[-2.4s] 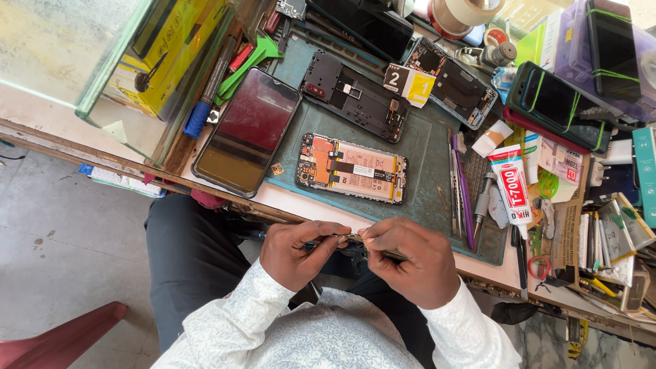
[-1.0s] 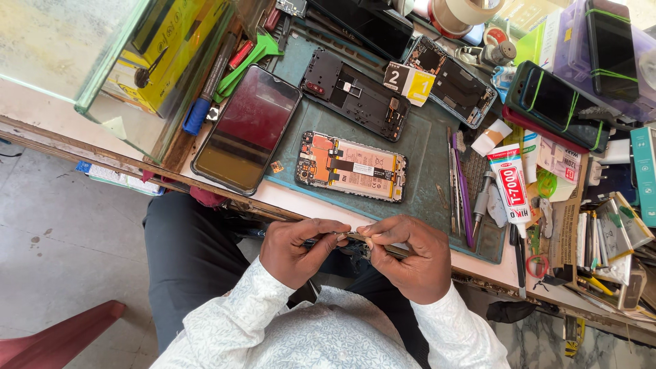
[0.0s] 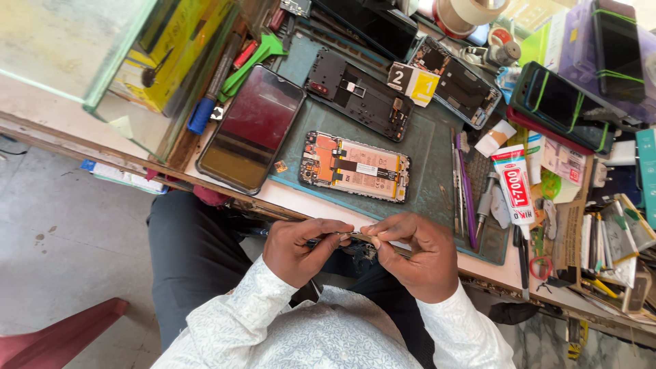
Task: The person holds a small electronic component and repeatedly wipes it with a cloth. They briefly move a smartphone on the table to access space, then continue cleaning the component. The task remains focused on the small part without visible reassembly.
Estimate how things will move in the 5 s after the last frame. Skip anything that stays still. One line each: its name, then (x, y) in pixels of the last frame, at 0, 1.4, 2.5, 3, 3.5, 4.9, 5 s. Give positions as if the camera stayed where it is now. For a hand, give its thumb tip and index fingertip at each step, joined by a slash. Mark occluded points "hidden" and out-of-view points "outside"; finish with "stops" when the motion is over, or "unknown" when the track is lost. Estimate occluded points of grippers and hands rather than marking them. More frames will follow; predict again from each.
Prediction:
small circuit board: (352, 235) (350, 237) (363, 268) (368, 267) (359, 269) stops
left hand: (335, 237)/(346, 226) (335, 235)/(347, 227) (359, 281)/(369, 257) (359, 275)/(362, 253) (350, 268)/(350, 262) stops
right hand: (378, 242)/(386, 241) (371, 245)/(377, 244) (393, 285)/(402, 280) (382, 285)/(391, 282) (380, 286)/(392, 283) (377, 279)/(383, 276) (374, 280)/(381, 276)

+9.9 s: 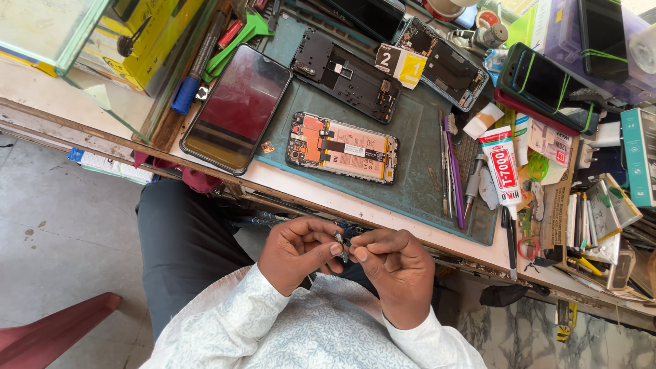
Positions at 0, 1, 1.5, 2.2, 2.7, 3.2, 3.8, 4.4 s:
small circuit board: (341, 247) (353, 234) (348, 227) (348, 225) (353, 228) (353, 235) stops
thin metal tweezers: hidden (396, 245) (382, 235) (380, 233) (389, 227) (386, 233) stops
left hand: (335, 247)/(339, 233) (334, 232)/(338, 223) (335, 231)/(340, 219) (339, 228)/(342, 226) (339, 228)/(344, 224) (348, 242)/(354, 236) stops
right hand: (362, 257)/(372, 250) (375, 234)/(373, 223) (360, 228)/(357, 214) (361, 224)/(358, 212) (369, 221)/(369, 216) (371, 236)/(373, 229) stops

